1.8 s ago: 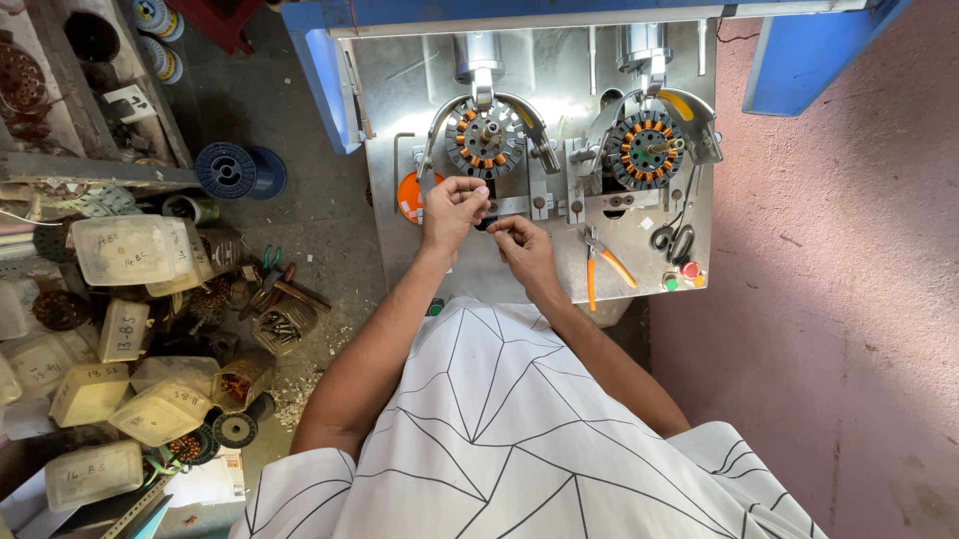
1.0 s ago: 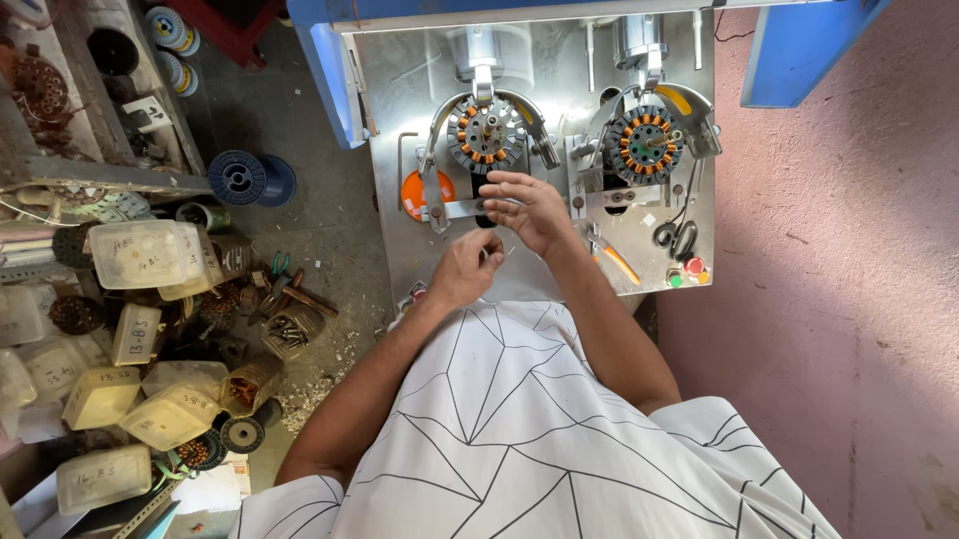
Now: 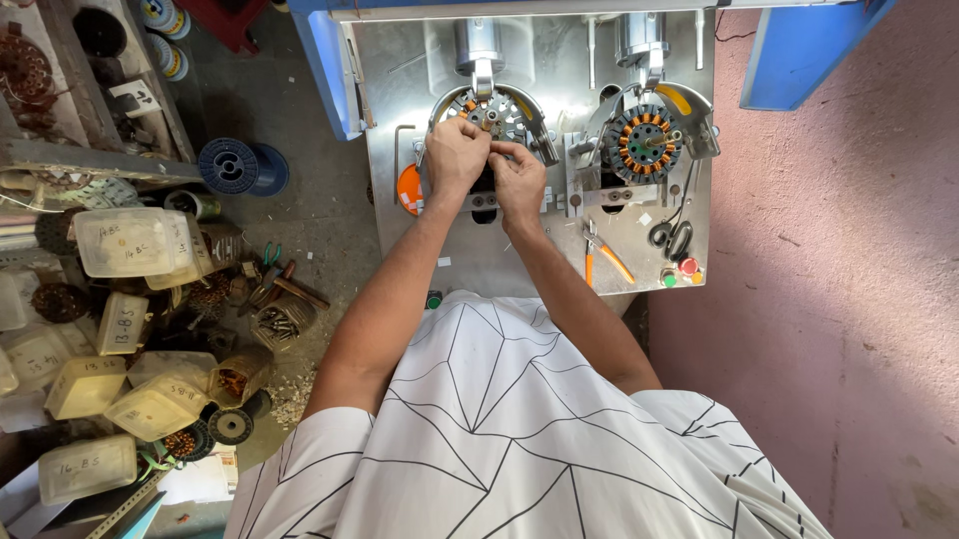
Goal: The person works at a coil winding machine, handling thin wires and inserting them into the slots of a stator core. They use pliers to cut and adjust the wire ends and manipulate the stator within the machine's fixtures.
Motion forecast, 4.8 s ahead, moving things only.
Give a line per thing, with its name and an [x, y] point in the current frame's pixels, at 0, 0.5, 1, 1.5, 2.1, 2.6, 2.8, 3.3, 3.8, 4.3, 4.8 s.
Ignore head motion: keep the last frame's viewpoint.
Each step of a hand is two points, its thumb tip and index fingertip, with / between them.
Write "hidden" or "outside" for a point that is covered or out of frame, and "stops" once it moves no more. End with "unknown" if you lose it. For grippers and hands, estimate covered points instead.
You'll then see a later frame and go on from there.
thin white wire sleeve: [491, 147] hidden hidden hidden hidden hidden [497, 236] [490, 255] [495, 261] [482, 292] [492, 300]
left hand: [484, 134]/[480, 138] [487, 127]/[480, 141] [482, 128]/[480, 137] [485, 142]/[481, 147] [498, 246]/[496, 261] [468, 232]/[476, 241] [477, 239]/[482, 236] [470, 266]/[488, 257] [477, 284]/[486, 263] [482, 296]/[467, 277] [489, 303]/[479, 285]
right hand: [493, 155]/[488, 146] [494, 156]/[488, 147] [497, 152]/[488, 147] [501, 189]/[491, 188] [494, 264]/[491, 219] [498, 248]/[499, 246] [495, 264]/[493, 259] [495, 266]/[496, 261] [488, 282]/[491, 282] [490, 309]/[485, 284] [489, 319]/[492, 286]

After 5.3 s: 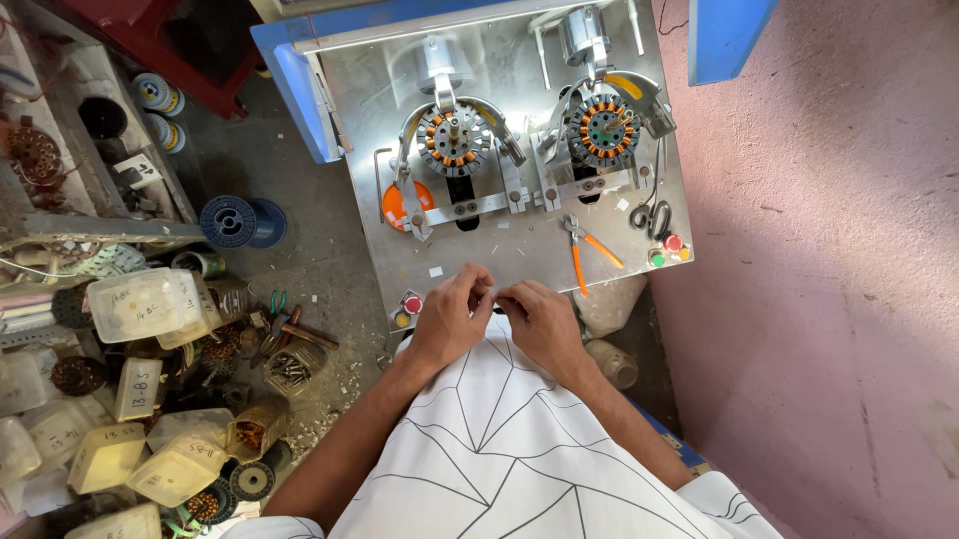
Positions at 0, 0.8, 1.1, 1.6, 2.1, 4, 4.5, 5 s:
thin white wire sleeve: [494, 295] [535, 271] [538, 263] [538, 275] [512, 283] hidden hidden hidden
left hand: [490, 297]/[484, 283] [531, 279]/[527, 258] [543, 273]/[544, 271] [536, 279]/[535, 278] [503, 285]/[507, 297] [451, 258]/[460, 244] [448, 272]/[447, 249] [468, 296]/[466, 305]
right hand: [504, 301]/[499, 295] [548, 289]/[544, 284] [562, 279]/[554, 272] [559, 286]/[547, 275] [528, 294]/[516, 287] [486, 200]/[482, 189] outside outside

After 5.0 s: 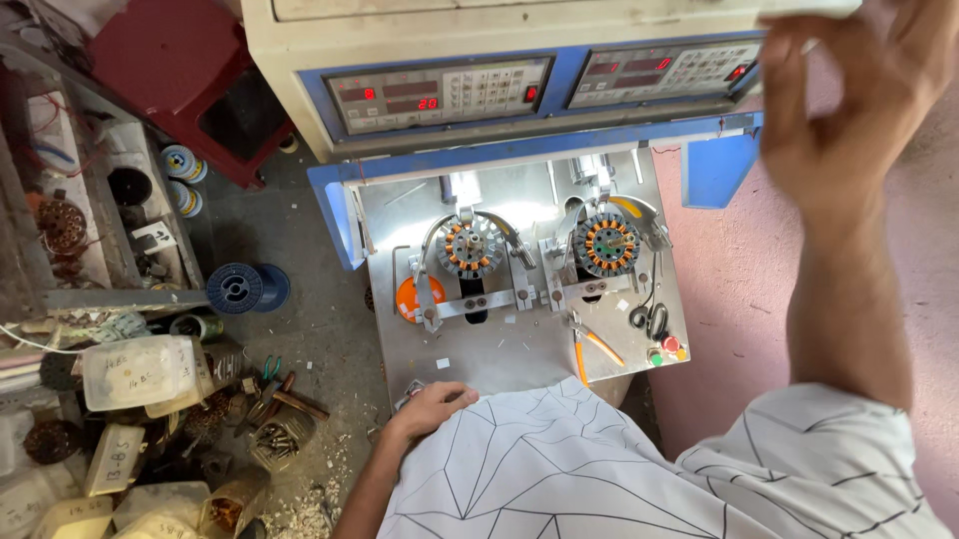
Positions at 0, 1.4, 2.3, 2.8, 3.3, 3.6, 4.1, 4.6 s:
left hand: [475, 395]/[471, 402] [488, 306]/[459, 236] [500, 294]/[452, 241] [499, 285]/[452, 235] [497, 276]/[451, 226] [496, 274]/[449, 225] [450, 340]/[422, 304] [426, 342]/[401, 306]
right hand: [735, 11]/[732, 10] [513, 370]/[509, 356] [519, 361]/[516, 349] [519, 361]/[516, 351] [521, 360]/[518, 349] [535, 343]/[535, 313] [575, 479]/[589, 452] [541, 347]/[549, 335]

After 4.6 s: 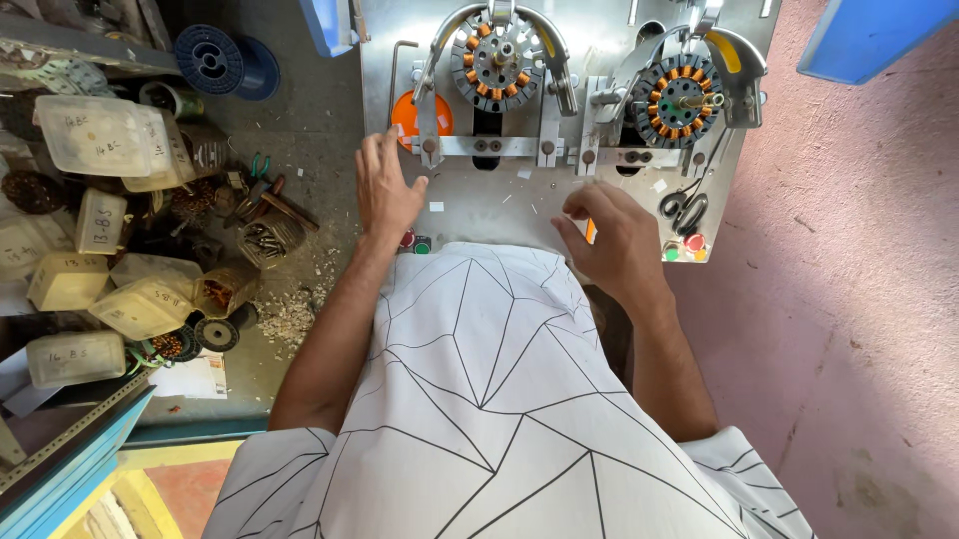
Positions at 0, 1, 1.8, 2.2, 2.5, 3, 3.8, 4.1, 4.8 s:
orange round lid: [421, 120] [413, 100] [410, 62] stops
long hex key: [393, 82] [390, 70] [375, 23] [377, 33] stops
orange-handled cutting pliers: [590, 228] [606, 216] [628, 215] [631, 206] [633, 213] stops
left hand: [421, 181]/[395, 128] [401, 140]/[392, 122] [404, 102]/[392, 78] [400, 137]/[390, 125] [425, 174]/[415, 168] [439, 178]/[411, 177] [416, 171]/[395, 181] [450, 197]/[442, 208] [409, 168]/[410, 167]
right hand: [557, 222]/[572, 210] [590, 231]/[611, 225] [614, 232]/[634, 224] [598, 219]/[612, 211] [578, 211]/[589, 202] [583, 209]/[594, 200] [538, 218]/[541, 214] [568, 183]/[564, 180] [552, 177]/[545, 186]

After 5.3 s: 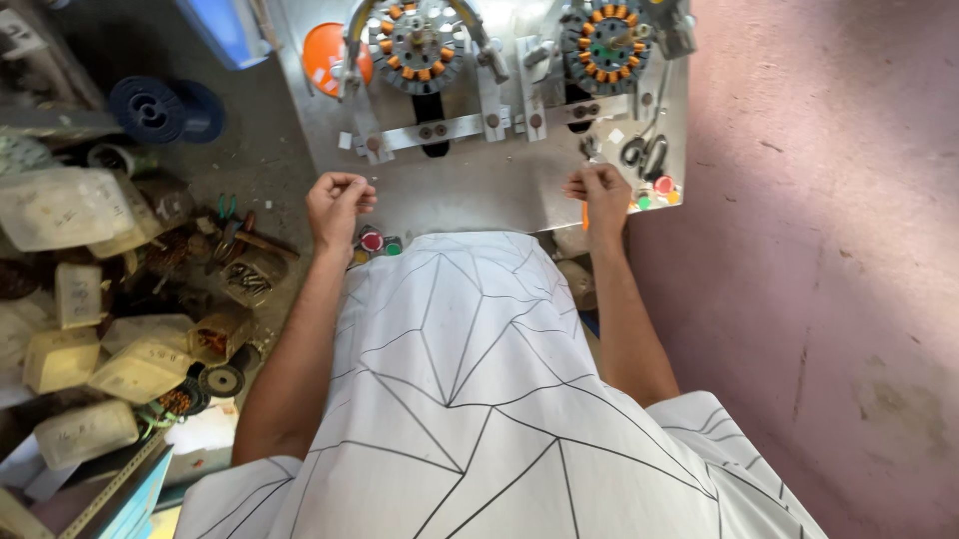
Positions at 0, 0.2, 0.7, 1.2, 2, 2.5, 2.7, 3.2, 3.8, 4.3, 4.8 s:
short silver hex key: outside outside outside outside outside [238, 111] [393, 230] [578, 172] [542, 190] [523, 177] [523, 177]
left hand: [361, 179]/[359, 180] [344, 168]/[337, 168] [263, 10]/[259, 4] outside outside [229, 135]/[220, 128] [353, 226]/[353, 216] [565, 149]/[566, 149] [539, 174]/[535, 161] [673, 57]/outside [636, 52]/outside
right hand: [587, 167]/[583, 172] [583, 170]/[579, 178] [511, 245]/[508, 248] [488, 320]/[484, 323] [500, 288]/[498, 290] [472, 259]/[475, 256] [450, 244]/[457, 219] [595, 188]/[588, 191] outside outside outside

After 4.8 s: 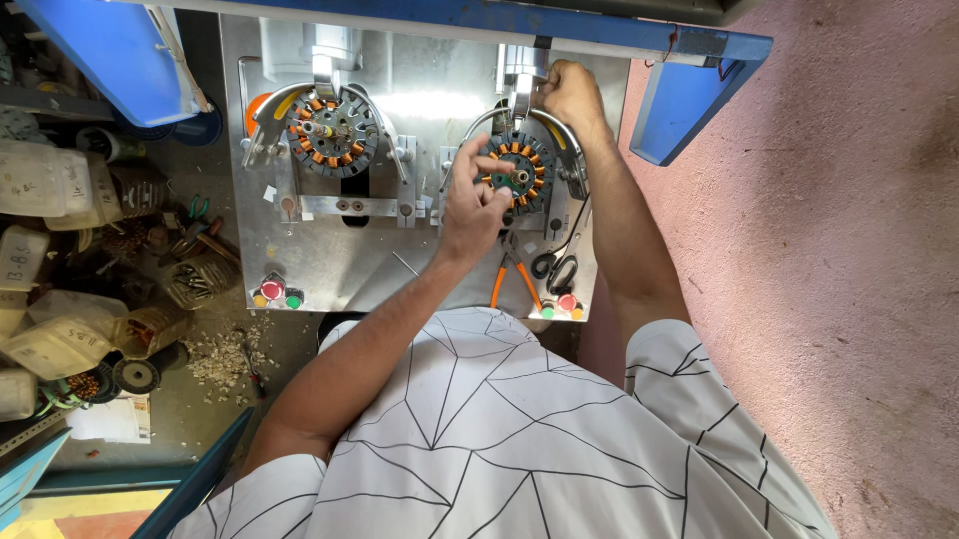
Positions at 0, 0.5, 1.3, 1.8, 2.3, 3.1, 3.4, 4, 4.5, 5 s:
short silver hex key: [406, 265] [406, 265] [406, 265] [406, 265] [406, 265] [392, 270] [411, 283] [491, 254] [513, 235] [522, 233]
left hand: [501, 195]/[484, 137] [495, 219]/[483, 160] [544, 342]/[561, 328] [552, 334]/[554, 330] [546, 349]/[559, 348] [361, 317]/[367, 303] [385, 296]/[388, 278] [494, 242]/[497, 229] [509, 205]/[509, 189] [517, 215]/[519, 204]
right hand: [541, 97]/[548, 90] [502, 110]/[506, 104] [592, 310]/[578, 305] [581, 339]/[571, 333] [570, 216]/[571, 213] [406, 283]/[418, 268] [417, 287]/[424, 278] [490, 267]/[498, 262] [519, 241]/[515, 236] [533, 241]/[523, 241]

